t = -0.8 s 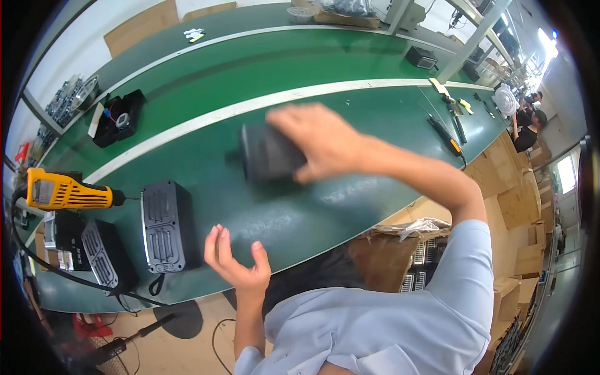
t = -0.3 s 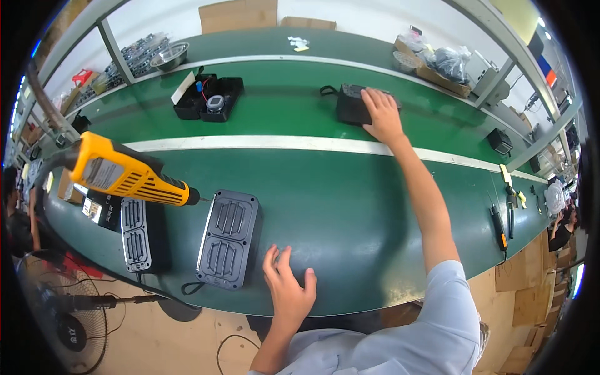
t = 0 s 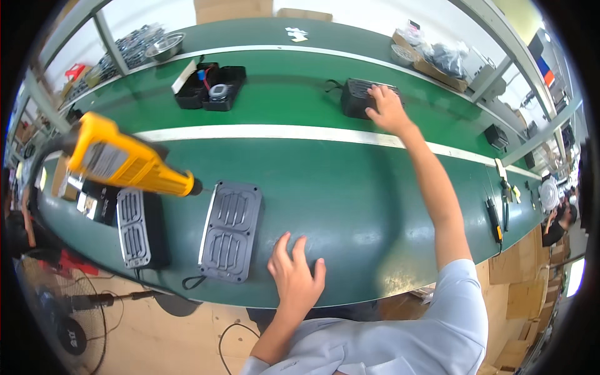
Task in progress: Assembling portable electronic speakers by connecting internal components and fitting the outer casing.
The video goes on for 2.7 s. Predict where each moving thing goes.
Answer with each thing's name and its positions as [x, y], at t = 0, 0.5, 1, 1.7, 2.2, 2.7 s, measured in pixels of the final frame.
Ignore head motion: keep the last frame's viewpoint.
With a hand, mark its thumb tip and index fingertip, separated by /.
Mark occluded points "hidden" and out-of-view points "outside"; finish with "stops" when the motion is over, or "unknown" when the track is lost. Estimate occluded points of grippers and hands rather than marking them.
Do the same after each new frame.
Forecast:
closed black speaker with strap: [367, 99] [392, 98] stops
open black speaker casing with wires: [210, 87] [210, 87] [221, 80] [363, 222] [399, 282] [400, 270]
left hand: [319, 261]/[301, 237] [326, 257]/[312, 240] [331, 240]/[323, 230] [307, 261]/[298, 244] [307, 255]/[302, 244] [371, 202]/[358, 198]
right hand: [368, 112]/[371, 89] [260, 88]/[263, 86] [237, 70]/[238, 64] [380, 225]/[384, 211] [394, 261]/[394, 245] [420, 250]/[415, 244]

